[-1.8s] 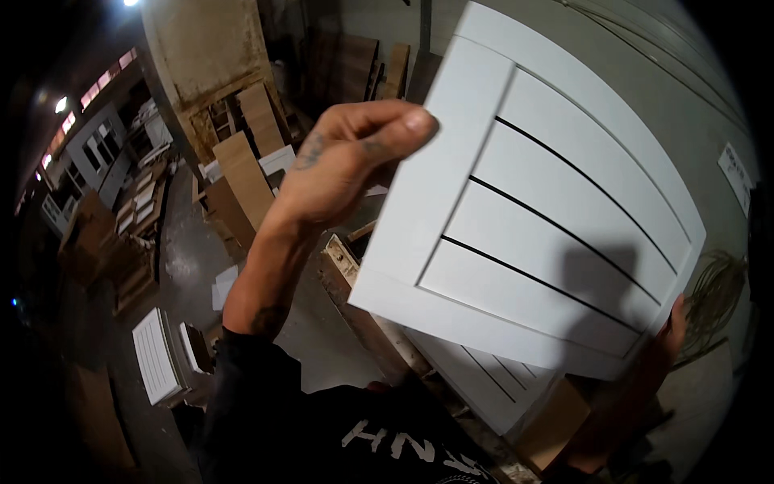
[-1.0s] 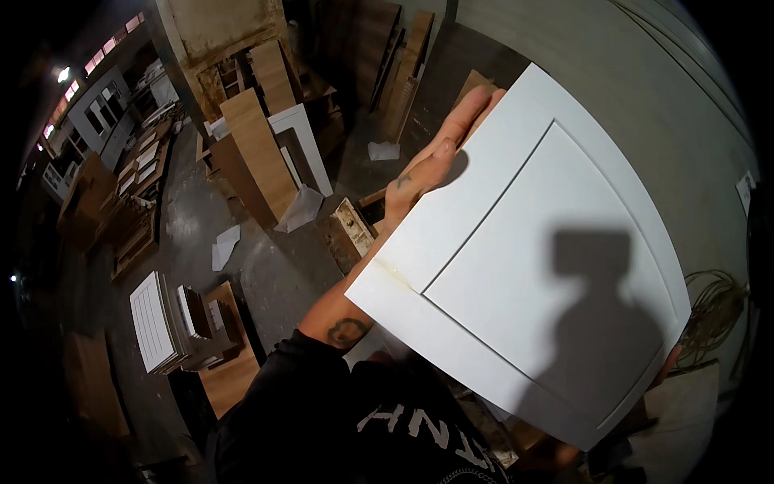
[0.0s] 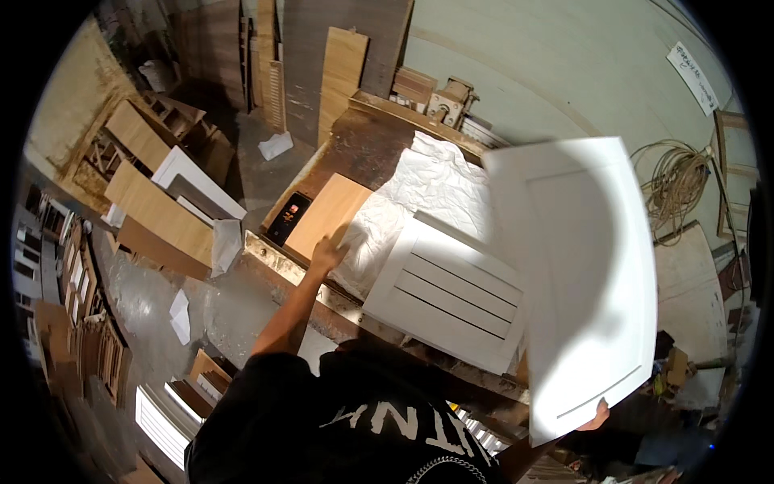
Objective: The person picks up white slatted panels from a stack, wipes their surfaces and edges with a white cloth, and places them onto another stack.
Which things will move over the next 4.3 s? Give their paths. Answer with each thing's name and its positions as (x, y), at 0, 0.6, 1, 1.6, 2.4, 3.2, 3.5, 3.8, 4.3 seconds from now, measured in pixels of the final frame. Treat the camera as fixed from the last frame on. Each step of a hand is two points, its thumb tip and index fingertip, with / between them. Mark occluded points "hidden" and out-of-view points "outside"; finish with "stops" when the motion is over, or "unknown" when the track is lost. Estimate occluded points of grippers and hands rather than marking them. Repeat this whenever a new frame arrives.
white slatted panel: (580, 284) (499, 302) (471, 297) (453, 265) (468, 273) (469, 276) (469, 275) (467, 277) (466, 284)
white cloth: (423, 200) (412, 184) (410, 186) (405, 183) (414, 186) (421, 190) (419, 189) (420, 190) (429, 188)
left hand: (361, 243)/(350, 236) (361, 267)/(350, 258) (364, 268)/(367, 266) (381, 274)/(384, 269) (383, 277)/(392, 273) (383, 276)/(391, 273) (383, 275)/(392, 270) (383, 268)/(390, 268) (381, 263)/(384, 265)
right hand: (598, 406)/(596, 371) (529, 400)/(518, 383) (498, 378)/(496, 375) (490, 336)/(500, 315) (533, 326)/(533, 303) (529, 321)/(527, 315) (528, 325)/(526, 320) (529, 324)/(526, 315) (521, 341)/(520, 328)

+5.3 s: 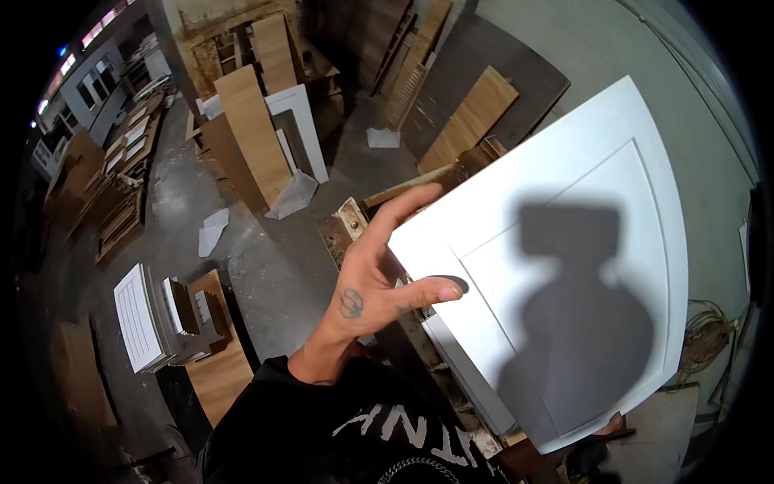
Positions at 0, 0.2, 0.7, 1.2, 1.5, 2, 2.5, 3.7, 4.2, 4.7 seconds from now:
white slatted panel: (574, 284) (574, 291) (565, 309) (552, 279) (567, 271) (503, 314) (533, 303) (529, 321) (523, 358) (471, 402)
left hand: (460, 289)/(435, 191) (464, 310)/(435, 248) (353, 293)/(378, 290) (245, 264)/(272, 236) (229, 268)/(254, 238) (252, 251)/(293, 199) (276, 276)/(301, 221) (429, 261)/(474, 193) (529, 271)/(508, 259) (465, 295)/(450, 310)
right hand: (615, 390)/(613, 363) (619, 384)/(616, 358) (629, 391)/(625, 362) (645, 335)/(622, 308) (665, 327)/(640, 329) (604, 318)/(607, 303) (614, 326)/(633, 314) (606, 408)/(615, 391) (580, 424)/(587, 407) (490, 476)/(492, 464)

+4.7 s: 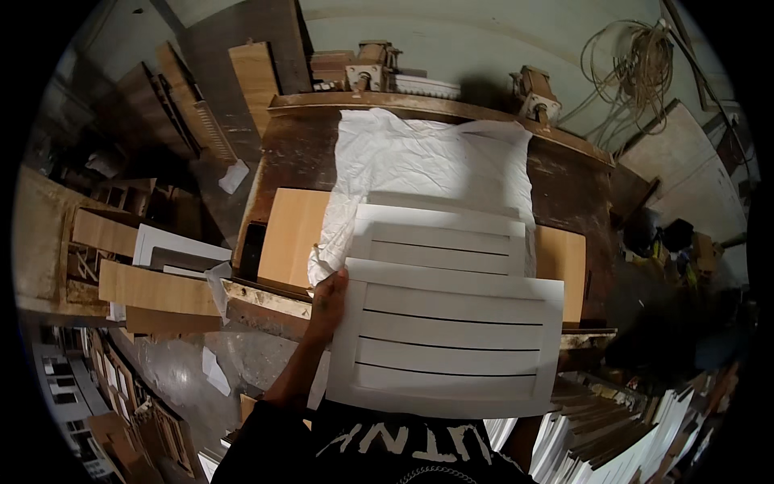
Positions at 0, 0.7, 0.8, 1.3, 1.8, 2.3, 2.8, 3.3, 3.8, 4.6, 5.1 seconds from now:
white slatted panel: (447, 342) (448, 266) (447, 264) (449, 258) stops
white slatted panel: hidden outside outside outside outside outside outside outside outside (624, 374) (505, 329)
left hand: (339, 271)/(346, 291) (355, 262)/(339, 248) (356, 256)/(339, 242) (605, 408)/(604, 397) (630, 457)/(636, 416) outside/(655, 483) outside outside (490, 316)/(493, 323) (342, 228)/(325, 217) (331, 212)/(339, 213)
right hand: (549, 365)/(542, 352) (501, 295)/(525, 278) (503, 300)/(528, 286) outside outside outside unknown

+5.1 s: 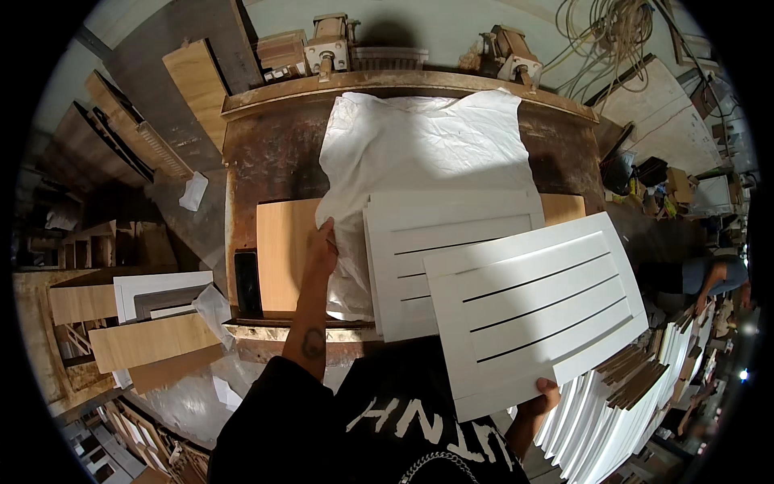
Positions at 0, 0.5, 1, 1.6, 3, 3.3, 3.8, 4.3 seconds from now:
white slatted panel: (447, 242) (447, 242) (447, 242) (447, 242) (490, 304) (490, 329) (485, 348) (482, 348)
stack of white slatted panels: (445, 248) (445, 248) (445, 248) (445, 248) (489, 304) (490, 329) (484, 348) (482, 348)
white slatted panel: (538, 309) (509, 267) (496, 265) (589, 260) (577, 244) stops
white cloth: (417, 163) (401, 165) (391, 173) (437, 151) (433, 191) stops
left hand: (327, 219)/(334, 216) (332, 287)/(337, 278) (311, 290)/(311, 284) (322, 264)/(331, 266) (399, 292)/(372, 293) (439, 296)/(408, 289) (477, 303)/(443, 289) (383, 220)/(382, 216)
right hand: (543, 383)/(537, 360) (508, 356)/(514, 323) (536, 336)/(527, 312) (588, 247)/(582, 234) (577, 284)/(560, 278) (574, 348)/(557, 338) (536, 407)/(535, 392) (540, 401)/(531, 387)

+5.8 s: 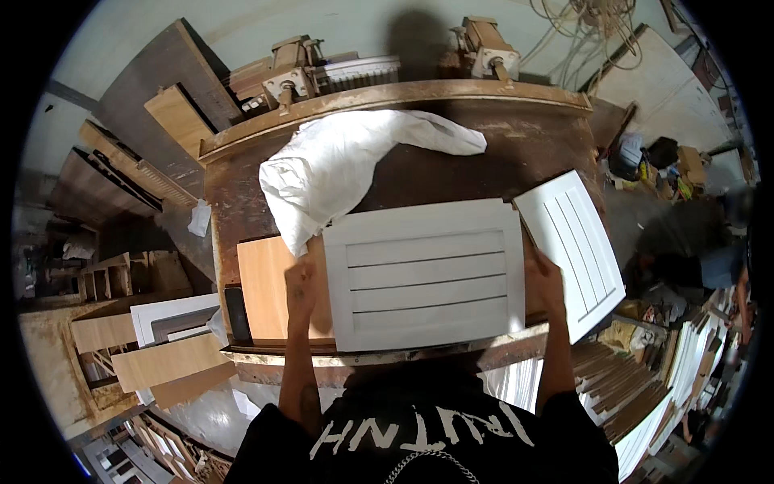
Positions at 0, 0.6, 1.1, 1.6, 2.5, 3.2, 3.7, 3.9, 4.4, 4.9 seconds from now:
white slatted panel: (426, 278) (405, 303) stops
stack of white slatted panels: (426, 278) (404, 306) stops
white slatted panel: (574, 248) (576, 247) (587, 241) (629, 280) (381, 407) (347, 420) (352, 429) (351, 424) (349, 434) (336, 434)
white cloth: (333, 163) (336, 166) (279, 258) (204, 318) (219, 458) (206, 416) (209, 417) (208, 410) (204, 433) (169, 429)
left hand: (313, 263)/(311, 266) (282, 192)/(293, 191) (183, 320)/(192, 292) (175, 329)/(177, 297) (219, 453)/(226, 444) (181, 413)/(176, 376) (201, 418)/(194, 387) (206, 412)/(195, 383) (216, 437)/(191, 407) (185, 417)/(140, 404)
right hand: (535, 267)/(543, 260) (600, 243)/(614, 241) (627, 239)/(628, 236) (680, 380)/(685, 364) (513, 443)/(541, 411) (407, 482)/(424, 461) outside outside outside outside

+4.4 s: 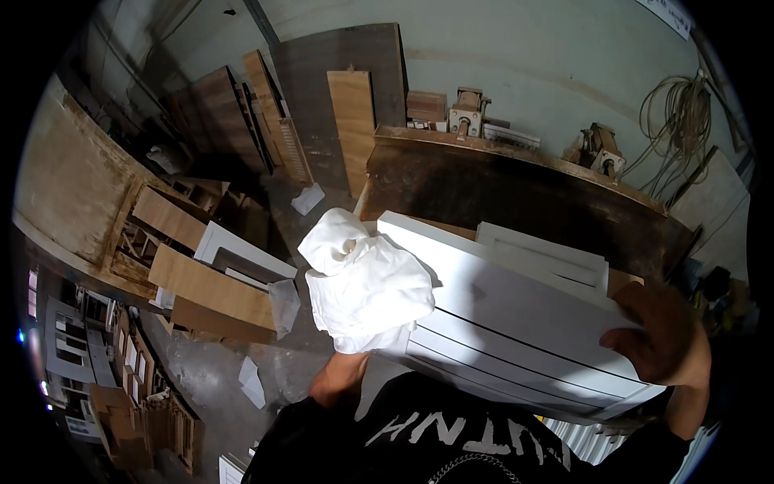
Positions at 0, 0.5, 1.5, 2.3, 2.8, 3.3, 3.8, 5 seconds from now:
white slatted panel: (542, 254) (542, 254) (542, 254) (542, 254) (542, 254) (542, 254) (542, 254) (580, 242)
stack of white slatted panels: (542, 254) (542, 254) (542, 254) (542, 254) (542, 254) (542, 254) (542, 254) (580, 241)
white slatted panel: (514, 324) (510, 313) (524, 327) (641, 278) (613, 209) (568, 154) (538, 205) (542, 209)
white cloth: (363, 284) (346, 248) (386, 255) (402, 299) (409, 302) stops
left hand: (374, 294)/(368, 254) (385, 243)/(341, 203) (371, 242)/(382, 213) (409, 305)/(397, 281) (535, 214)/(545, 226) (462, 120)/(465, 129) (485, 168)/(473, 185) (496, 239)/(483, 248)
right hand: (600, 348)/(620, 311) (614, 345)/(631, 296) (617, 319)/(624, 289) (716, 311)/(713, 309) (669, 264)/(667, 254) (636, 239)/(619, 218) (601, 224)/(593, 242) (578, 260)/(579, 274)

